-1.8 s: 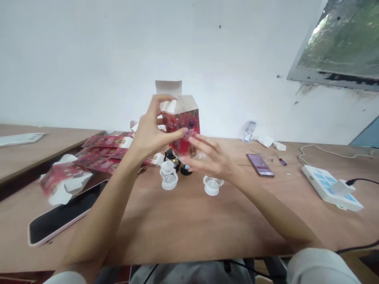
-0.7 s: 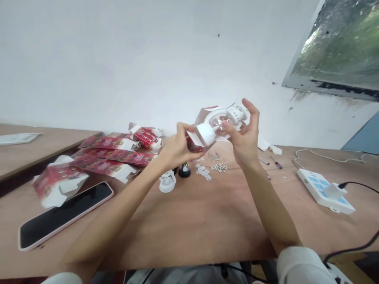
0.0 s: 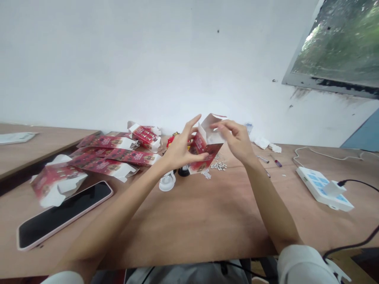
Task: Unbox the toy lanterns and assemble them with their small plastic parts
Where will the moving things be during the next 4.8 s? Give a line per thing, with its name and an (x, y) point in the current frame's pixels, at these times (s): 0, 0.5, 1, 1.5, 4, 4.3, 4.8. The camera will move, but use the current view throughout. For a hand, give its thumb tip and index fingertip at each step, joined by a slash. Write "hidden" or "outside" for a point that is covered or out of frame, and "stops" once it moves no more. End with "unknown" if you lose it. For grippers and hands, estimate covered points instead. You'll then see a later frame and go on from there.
red printed lantern box: (205, 150) (216, 152) (211, 153) (210, 156) (171, 127) stops
white toy lantern: (168, 181) (168, 181) (168, 181) (168, 181) (168, 181) (168, 181) (190, 166)
left hand: (207, 155)/(203, 120) (211, 164)/(217, 145) (208, 157)/(213, 136) (210, 154)/(204, 131) (126, 128)/(128, 118) (163, 175)/(167, 163) (180, 168)/(175, 163)
right hand: (218, 126)/(211, 131) (219, 134)/(217, 116) (230, 131)/(214, 117) (219, 133)/(208, 129) (183, 118)/(185, 109) (206, 123)/(207, 116) (210, 194)/(210, 152)

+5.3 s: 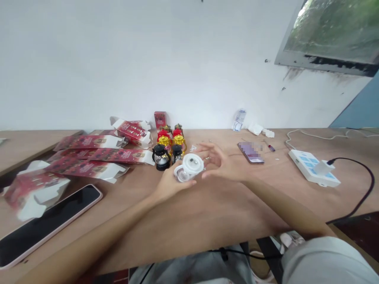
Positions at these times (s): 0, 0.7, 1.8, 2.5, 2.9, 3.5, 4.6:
white toy lantern: (188, 169) (180, 176) (184, 179) stops
left hand: (196, 182)/(190, 166) (188, 182)/(182, 171) (187, 182)/(185, 173) (187, 183)/(182, 173) (190, 184)/(185, 175) (187, 182)/(184, 174) (186, 182)/(185, 173)
right hand: (202, 176)/(198, 144) (205, 154)/(201, 155) (208, 159)/(205, 160) (200, 175)/(198, 175) (191, 178)/(189, 181) (202, 167)/(198, 166) (205, 155)/(203, 156)

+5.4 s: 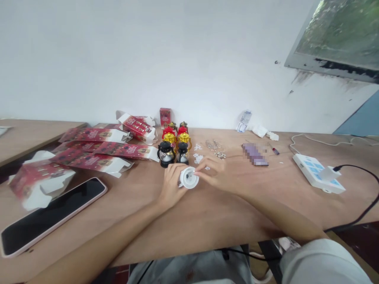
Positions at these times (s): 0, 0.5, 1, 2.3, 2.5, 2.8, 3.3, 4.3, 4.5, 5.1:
small white battery cover: hidden hidden hidden hidden hidden hidden (206, 153) (188, 176) stops
right hand: (196, 171)/(198, 172) (212, 152)/(210, 155) unknown

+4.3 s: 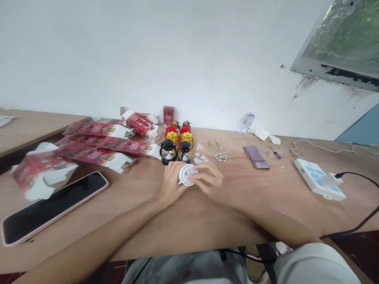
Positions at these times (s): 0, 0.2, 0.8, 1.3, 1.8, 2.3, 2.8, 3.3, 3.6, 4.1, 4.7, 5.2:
white toy lantern: (187, 175) (188, 175) (189, 176) (189, 177) (188, 176) (187, 176) (189, 178) (190, 177) (192, 182) stops
left hand: (192, 177)/(190, 169) (193, 178)/(189, 170) (194, 179)/(190, 170) (194, 180)/(191, 171) (193, 179)/(190, 171) (192, 178)/(189, 170) (195, 186)/(191, 172) (195, 182)/(191, 173) (195, 183)/(194, 175) stops
right hand: (194, 178)/(190, 178) (192, 176)/(192, 173) (194, 183)/(188, 182) (197, 185)/(188, 186) (190, 180)/(192, 170) (187, 179)/(191, 171) (185, 191)/(188, 178) (190, 189)/(191, 178) (203, 148)/(201, 150) (200, 148)/(199, 149) (200, 151)/(197, 150) (200, 147)/(197, 148)

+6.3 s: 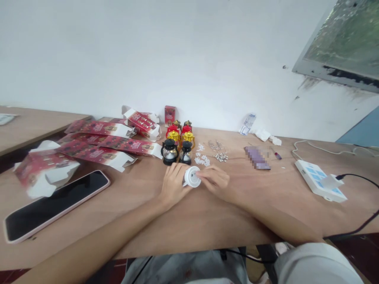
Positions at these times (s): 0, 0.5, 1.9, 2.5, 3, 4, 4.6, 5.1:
white toy lantern: (192, 177) (193, 178) (191, 165) (186, 161) (183, 158) stops
thin metal hanging ring: hidden hidden hidden (212, 142) (209, 146) (203, 148) stops
left hand: (195, 179)/(192, 172) (196, 180)/(193, 172) (185, 161)/(179, 160) (176, 156)/(181, 154) (173, 154)/(179, 152) (173, 154)/(176, 151) stops
right hand: (202, 177)/(194, 176) (202, 177)/(195, 175) (228, 143)/(227, 144) (215, 139)/(216, 142) (214, 147)/(214, 150) (207, 152)/(207, 155) stops

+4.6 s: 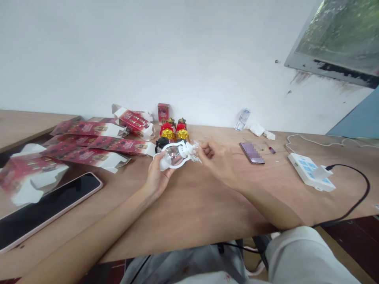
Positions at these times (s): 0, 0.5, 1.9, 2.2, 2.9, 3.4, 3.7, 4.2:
white toy lantern: (177, 155) (178, 156) (177, 158) (183, 160) (217, 165) (228, 172) stops
red printed lantern carton with white flaps: (123, 146) (123, 146) (123, 146) (123, 146) (123, 146) (131, 109) (135, 88) (191, 108)
left hand: (165, 153)/(171, 149) (166, 153)/(169, 150) (170, 152)/(168, 153) (170, 153)/(173, 157) (161, 156)/(161, 141) unknown
right hand: (201, 150)/(200, 154) (201, 149)/(202, 152) (194, 151)/(198, 158) (204, 139)/(204, 143) (216, 166)/(216, 155) (222, 158)/(230, 134) (223, 126)/(229, 103) (204, 109)/(198, 103)

